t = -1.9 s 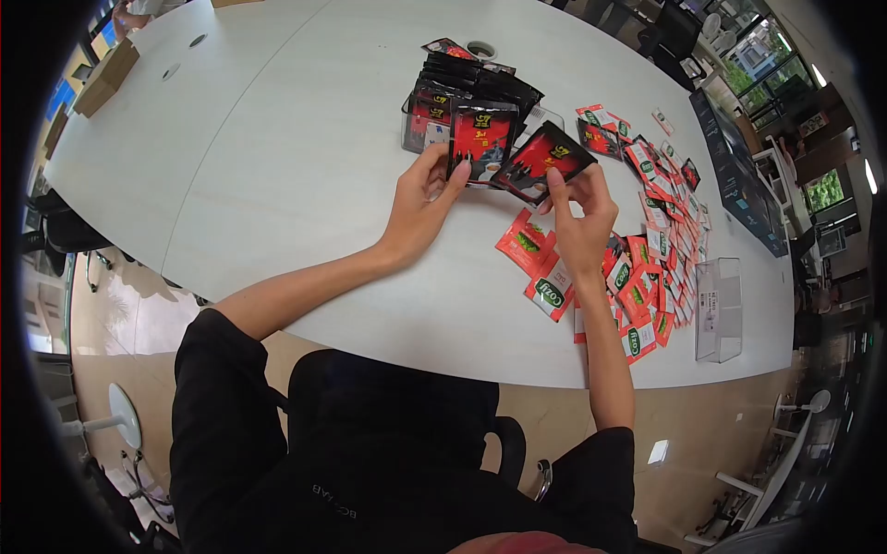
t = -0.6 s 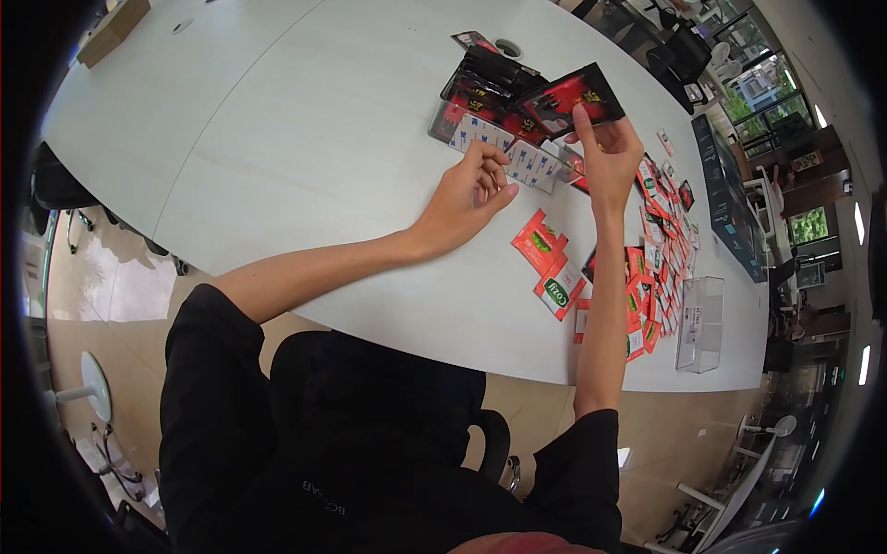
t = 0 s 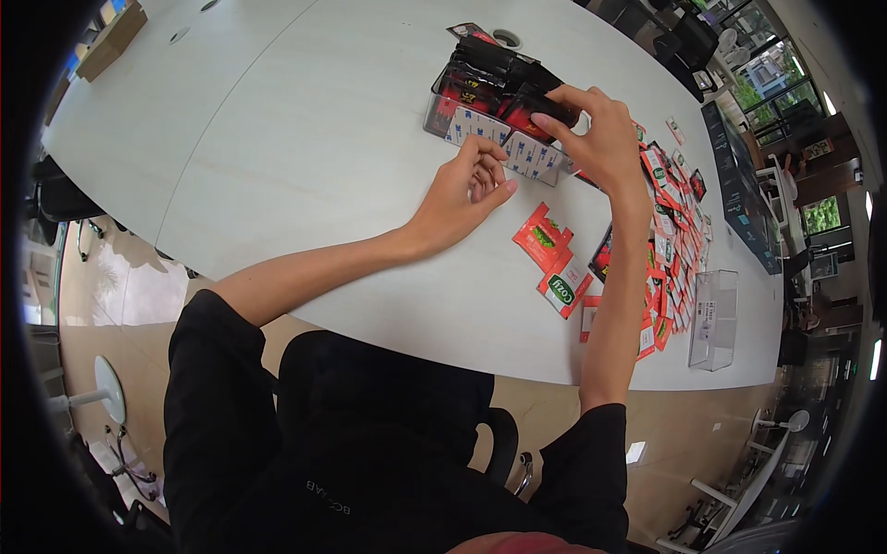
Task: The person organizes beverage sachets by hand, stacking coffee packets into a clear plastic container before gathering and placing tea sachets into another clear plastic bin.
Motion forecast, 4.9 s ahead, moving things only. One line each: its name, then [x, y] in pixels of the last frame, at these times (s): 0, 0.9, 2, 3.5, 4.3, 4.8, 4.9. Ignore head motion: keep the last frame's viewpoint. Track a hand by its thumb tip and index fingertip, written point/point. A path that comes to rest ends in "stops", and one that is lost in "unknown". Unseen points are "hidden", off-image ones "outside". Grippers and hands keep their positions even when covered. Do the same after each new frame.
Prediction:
right hand: [539, 121]/[550, 100] [531, 118]/[531, 99] [552, 98]/[548, 78] [544, 75]/[534, 59] [683, 198]/[680, 184] [670, 237]/[682, 223] [670, 237]/[681, 224]

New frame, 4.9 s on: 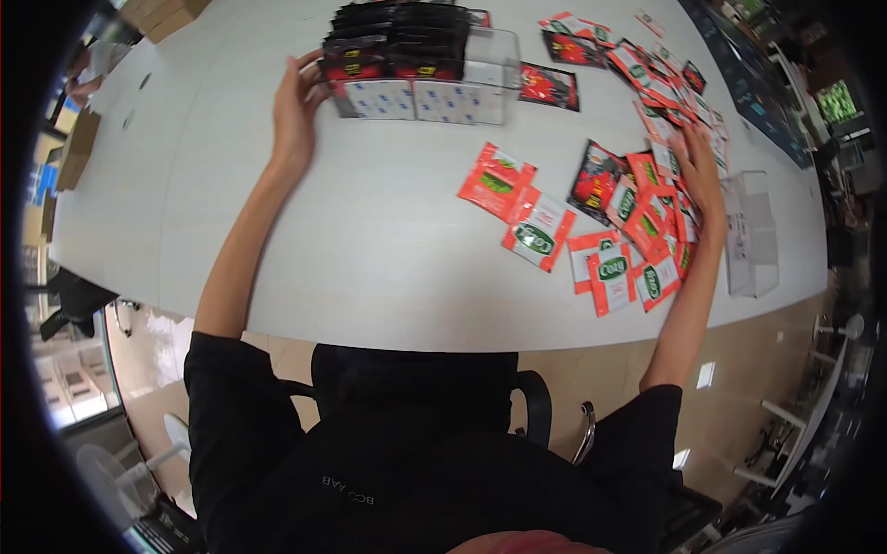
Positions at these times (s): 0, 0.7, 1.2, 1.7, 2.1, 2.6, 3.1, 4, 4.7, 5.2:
stack of black and red coffee sachets: hidden hidden hidden hidden hidden [666, 119] [630, 147] [616, 190] [554, 83] [576, 93]
right hand: [674, 143]/[684, 126] [715, 137]/[718, 126] [725, 141]/[728, 127] [650, 122]/[646, 110] [681, 117]/[684, 104] [677, 119]/[690, 101] [636, 142]/[639, 135] [619, 196]/[624, 162] [546, 87]/[563, 38] [572, 124]/[588, 77]

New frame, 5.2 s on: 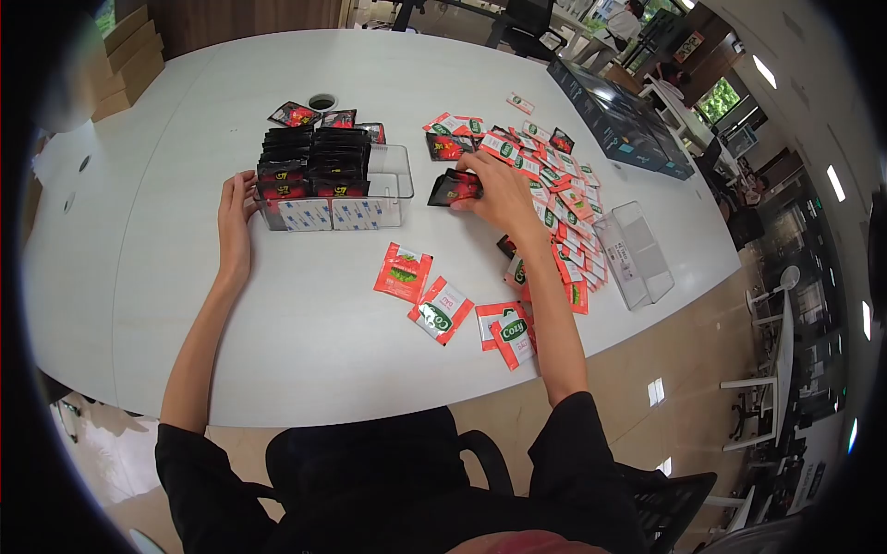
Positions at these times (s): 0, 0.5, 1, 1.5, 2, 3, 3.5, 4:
stack of black and red coffee sachets: [456, 188] [468, 186] [470, 179] [457, 164] [458, 187] [498, 188] [471, 212] [473, 215]
left hand: [237, 175]/[256, 173] [237, 176]/[254, 173] [234, 176]/[241, 176] [228, 177]/[233, 176] [232, 177]/[235, 177] [234, 177]/[239, 179] [232, 139]/[230, 144] [296, 123]/[263, 115]
right hand: [456, 214]/[464, 173] [462, 216]/[475, 175] [468, 217]/[475, 166] [453, 200]/[456, 151] [453, 220]/[460, 167] [474, 179]/[488, 182] [463, 225]/[474, 206] [467, 226]/[475, 209]

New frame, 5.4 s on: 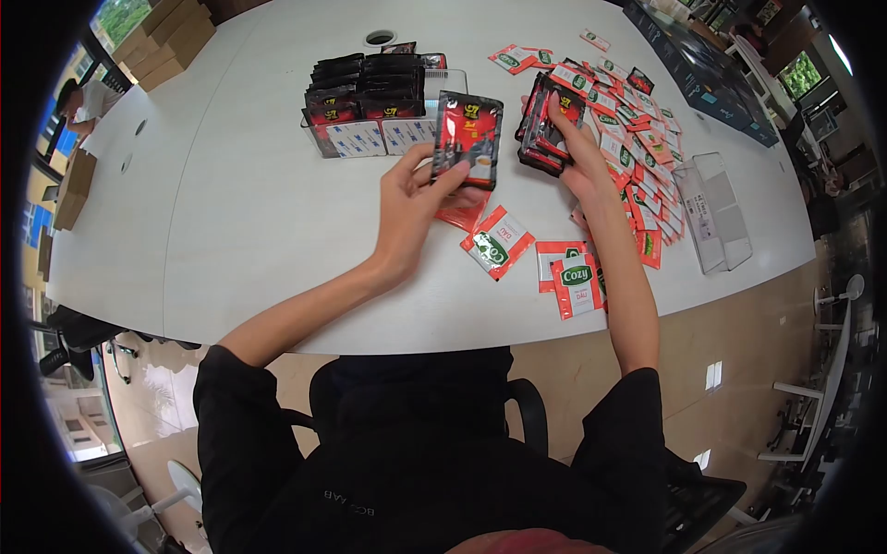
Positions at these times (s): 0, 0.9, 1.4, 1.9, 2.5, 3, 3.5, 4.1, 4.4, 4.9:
stack of black and red coffee sachets: [550, 123] [507, 135] [515, 164] [514, 165] [516, 166] [510, 155] [517, 154] [519, 155] [526, 150] [564, 135]
left hand: [464, 163]/[460, 162] [507, 180]/[481, 140] [509, 207]/[489, 147] [511, 199]/[495, 151] [506, 204]/[496, 157] [500, 194]/[474, 142] [507, 200]/[480, 144] [514, 203]/[480, 141] [526, 206]/[484, 143] [399, 186]/[328, 149]
right hand: [553, 95]/[535, 98] [487, 143]/[518, 87] [506, 210]/[484, 123] [510, 198]/[494, 110] [502, 187]/[485, 128] [509, 194]/[512, 151] [514, 194]/[515, 152] [507, 197]/[508, 150] [513, 202]/[510, 147] [547, 168]/[566, 127]

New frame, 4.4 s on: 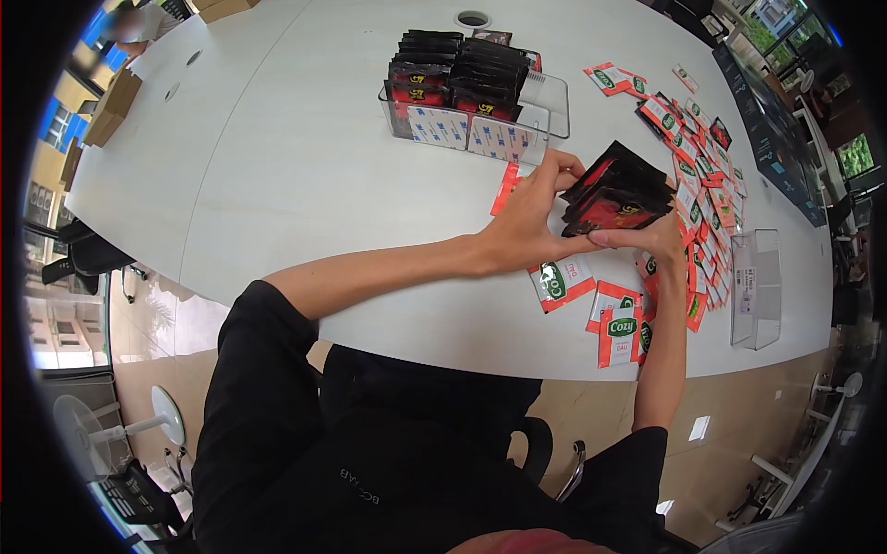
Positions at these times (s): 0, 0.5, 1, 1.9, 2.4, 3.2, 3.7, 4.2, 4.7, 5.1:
clear plastic container of coffee sachets: [473, 105] [473, 105] [475, 109] [410, 150] [410, 150] [410, 150] [410, 150] [410, 150] [409, 161] [411, 159]
stack of black and red coffee sachets: [618, 193] [649, 180] [681, 154] [665, 150] [661, 151] [655, 151] [649, 152] [669, 149] [553, 96] [488, 98]
left hand: [604, 251]/[577, 171] [481, 197]/[417, 141] [426, 144]/[414, 60] [483, 139]/[510, 75] [437, 123]/[474, 71] [437, 109]/[461, 62] [399, 56]/[363, 10] [300, 169]/[336, 86] [336, 206]/[351, 115] [336, 205]/[349, 110]
right hand: [592, 242]/[600, 182] [627, 209]/[652, 170] [666, 166]/[679, 142] [643, 163]/[653, 141] [642, 166]/[644, 150] [630, 169]/[641, 145] [624, 168]/[642, 139] [646, 159]/[668, 143] [519, 128]/[540, 92] [467, 143]/[497, 107]

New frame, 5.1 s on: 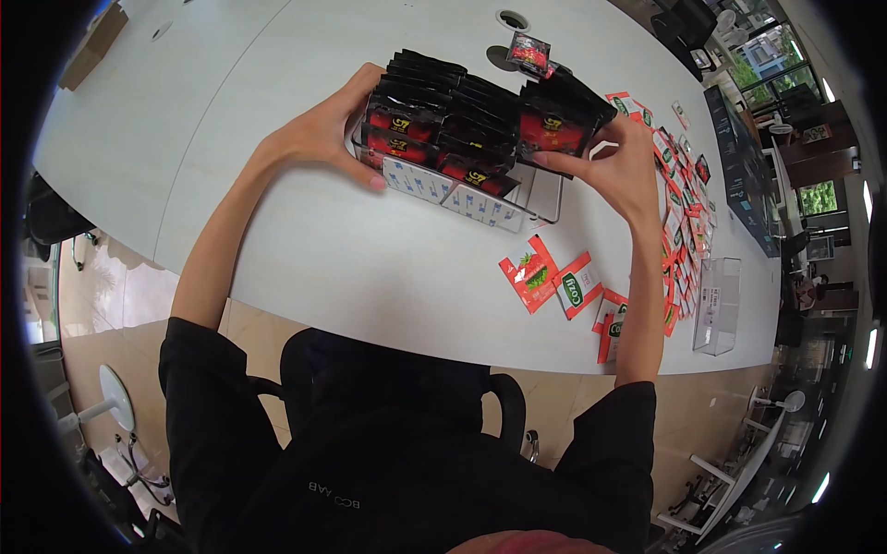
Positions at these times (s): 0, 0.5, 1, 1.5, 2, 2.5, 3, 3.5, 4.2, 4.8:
stack of black and red coffee sachets: [561, 119] [549, 124] [541, 142] stops
left hand: [380, 192]/[404, 89] [384, 191]/[400, 76] [384, 189]/[404, 80] [392, 196]/[404, 86] [387, 206]/[409, 91] [383, 183]/[398, 86] [383, 177]/[388, 99] [377, 174]/[381, 98] [379, 191]/[394, 90] [396, 187]/[393, 72]
right hand: [540, 158]/[566, 130] [532, 159]/[556, 125] [527, 182]/[536, 91] [587, 168]/[614, 113] outside outside outside outside [489, 347]/[495, 342] [473, 354]/[481, 342]

